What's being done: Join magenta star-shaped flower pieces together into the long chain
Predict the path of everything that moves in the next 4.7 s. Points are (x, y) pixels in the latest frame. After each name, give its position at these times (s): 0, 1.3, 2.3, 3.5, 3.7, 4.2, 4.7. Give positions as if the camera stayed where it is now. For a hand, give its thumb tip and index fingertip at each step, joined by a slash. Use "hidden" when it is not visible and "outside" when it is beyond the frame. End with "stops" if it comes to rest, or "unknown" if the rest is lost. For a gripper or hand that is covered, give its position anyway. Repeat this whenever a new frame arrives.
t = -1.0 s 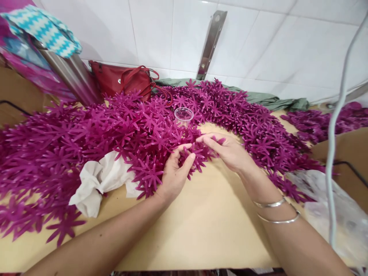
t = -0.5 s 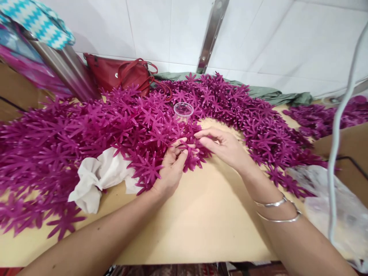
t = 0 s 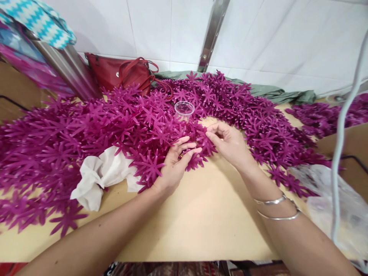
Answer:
magenta star-shaped flower piece: (204, 136) (196, 147) (199, 148) hidden hidden hidden hidden
magenta star-shaped flower piece: hidden hidden hidden (202, 136) (209, 130) (205, 130) (196, 146)
left hand: (194, 150)/(188, 139) (197, 146)/(194, 151) (198, 147)/(192, 151) (195, 145)/(189, 147) (192, 142)/(182, 147) (192, 141)/(183, 146) (196, 146)/(190, 146)
right hand: (206, 133)/(205, 135) (193, 142)/(200, 152) (200, 132)/(199, 143) (206, 135)/(210, 140) (212, 125)/(211, 126) (210, 128)/(211, 124) (194, 142)/(195, 146)

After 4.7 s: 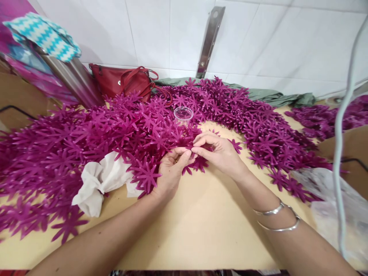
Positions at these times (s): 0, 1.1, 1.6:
magenta star-shaped flower piece: (195, 150) (188, 146) (190, 151)

